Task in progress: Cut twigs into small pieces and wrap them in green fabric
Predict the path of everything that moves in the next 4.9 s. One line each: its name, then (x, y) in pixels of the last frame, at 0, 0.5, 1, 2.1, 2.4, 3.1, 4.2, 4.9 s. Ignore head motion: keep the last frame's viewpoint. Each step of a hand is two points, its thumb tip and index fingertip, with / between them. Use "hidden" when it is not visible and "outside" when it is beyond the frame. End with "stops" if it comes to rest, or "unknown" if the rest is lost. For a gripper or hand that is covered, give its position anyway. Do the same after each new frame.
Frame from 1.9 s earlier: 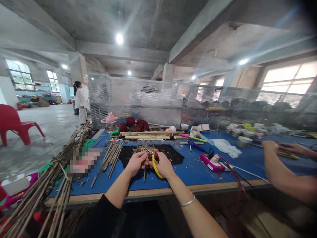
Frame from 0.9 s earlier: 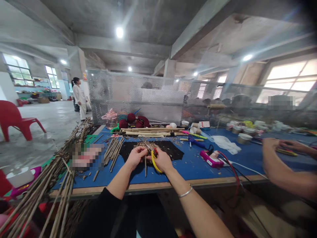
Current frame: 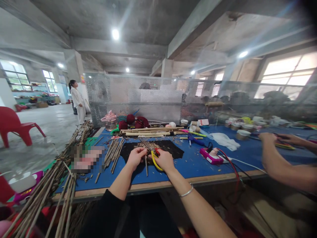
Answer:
thin brown twig: (147, 164) (147, 163) (146, 163) (145, 164) (145, 163) (145, 163) (146, 163) (141, 158)
right hand: (150, 155)/(156, 156) (150, 159)/(155, 150) (151, 159)/(154, 150) (150, 156)/(156, 153) (149, 158)/(155, 152) (148, 157)/(154, 152) (148, 156)/(155, 156) (151, 154)/(157, 156)

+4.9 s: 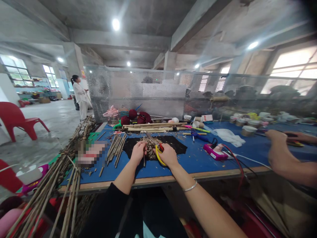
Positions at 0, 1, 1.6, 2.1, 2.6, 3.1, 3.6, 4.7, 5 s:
scissors with yellow and red handles: (157, 148) (157, 149) (156, 148) (156, 149) (156, 147) (164, 146) (181, 139) (158, 132) (159, 133)
thin brown twig: (144, 153) (149, 157) (150, 157) (149, 157) (149, 158) (142, 150) (148, 143) (142, 133) (146, 133)
left hand: (147, 142)/(147, 144) (152, 145)/(151, 145) (153, 146)/(151, 145) (152, 146)/(150, 146) (153, 146)/(150, 147) (144, 140)/(146, 142) (153, 145)/(151, 146) (143, 134)/(143, 139) (148, 133)/(149, 134)
right hand: (154, 149)/(160, 151) (153, 153)/(157, 145) (151, 153)/(157, 151) (151, 151)/(157, 154) (151, 150)/(157, 153) (156, 145)/(160, 153) (174, 136)/(178, 142) (155, 134)/(160, 134) (157, 134)/(161, 136)

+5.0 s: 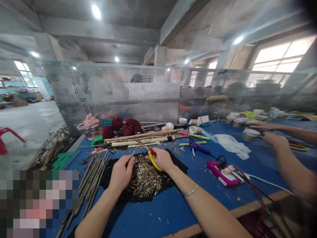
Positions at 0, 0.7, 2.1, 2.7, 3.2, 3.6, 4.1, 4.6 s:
scissors with yellow and red handles: (150, 153) (153, 155) (146, 161) (145, 165) (146, 163) (147, 162) (146, 163) (145, 163)
thin brown twig: (131, 157) (112, 153) (140, 172) (139, 171) (138, 169) (140, 172) (140, 170) (137, 167)
left hand: (133, 159)/(135, 159) (115, 152)/(119, 151) (140, 161)/(141, 159) (141, 162)/(140, 162) (141, 162)/(140, 163) (139, 160)/(141, 159) (140, 161)/(143, 161) (138, 161)/(141, 160)
right hand: (146, 155)/(153, 156) (149, 158)/(153, 158) (140, 173)/(145, 158) (139, 175)/(146, 165) (140, 170)/(146, 167) (143, 171)/(146, 161) (140, 175)/(146, 163) (138, 171)/(147, 167)

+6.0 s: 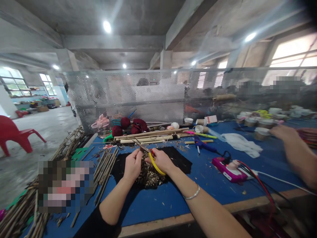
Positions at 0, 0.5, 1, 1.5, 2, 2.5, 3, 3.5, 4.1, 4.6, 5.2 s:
scissors with yellow and red handles: (150, 155) (151, 152) (150, 153) (153, 155) (159, 146) (168, 142) (170, 141) (171, 142) (172, 140) (174, 139) (177, 138)
thin brown twig: (139, 153) (136, 150) (141, 153) (140, 154) (157, 170) (165, 162) (165, 158) (165, 157) (166, 157) (168, 155) (169, 154)
left hand: (141, 151)/(144, 156) (139, 149)/(140, 146) (143, 151)/(142, 154) (142, 151)/(142, 156) (155, 155)/(155, 160) (159, 150)/(156, 154) (140, 145)/(139, 147) (142, 144)/(141, 146) (139, 145)/(140, 146) (138, 146)/(138, 146) (152, 146)/(155, 145)
right hand: (145, 160)/(152, 158) (146, 159)/(151, 154) (145, 162)/(150, 156) (147, 159)/(155, 161) (149, 148)/(153, 152) (158, 143)/(159, 149) (160, 141)/(161, 149) (161, 141)/(162, 148) (162, 141)/(163, 148) (165, 139)/(165, 146) (167, 138)/(167, 145)

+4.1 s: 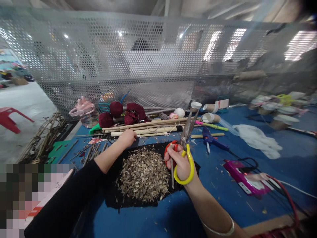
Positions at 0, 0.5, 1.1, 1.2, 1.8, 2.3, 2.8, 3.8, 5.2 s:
scissors with yellow and red handles: (183, 147) (186, 145) (189, 144) (190, 144) (191, 143) (179, 145) (183, 143) (181, 144) (161, 160)
thin brown twig: (172, 173) (175, 170) (177, 168) (177, 167) (179, 164) (173, 166) (175, 162) (175, 162) (141, 163)
left hand: (135, 140)/(135, 140) (133, 141)/(133, 140) (150, 143)/(154, 140) (156, 140)/(156, 138) (157, 143)/(157, 144) (155, 155)/(145, 138) (165, 185)/(155, 159) (149, 190)/(147, 192) (147, 173)/(144, 164)
right hand: (167, 148)/(168, 156) (171, 145)/(171, 153) (174, 143)/(174, 151) (176, 142)/(174, 150) (177, 140)/(176, 149) (168, 144)/(168, 150) (173, 142)/(172, 150) (170, 143)/(171, 151) (151, 170)/(155, 158)

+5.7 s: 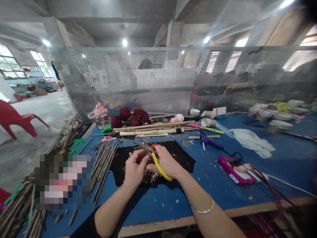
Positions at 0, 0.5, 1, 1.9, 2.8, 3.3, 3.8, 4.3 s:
scissors with yellow and red handles: (154, 155) (154, 154) (156, 159) (159, 162) stops
left hand: (149, 156)/(147, 153) (149, 156)/(147, 156) (151, 160)/(150, 160) (150, 160)/(149, 162) (150, 160)/(151, 163) (150, 159)/(151, 163) (151, 159)/(153, 160) (151, 159)/(154, 163)
right hand: (146, 168)/(151, 153) (147, 165)/(153, 154) (149, 174)/(155, 160) (151, 169)/(160, 167) (151, 171)/(160, 166) (152, 168)/(157, 169) (150, 171)/(157, 162) (151, 168)/(159, 167)

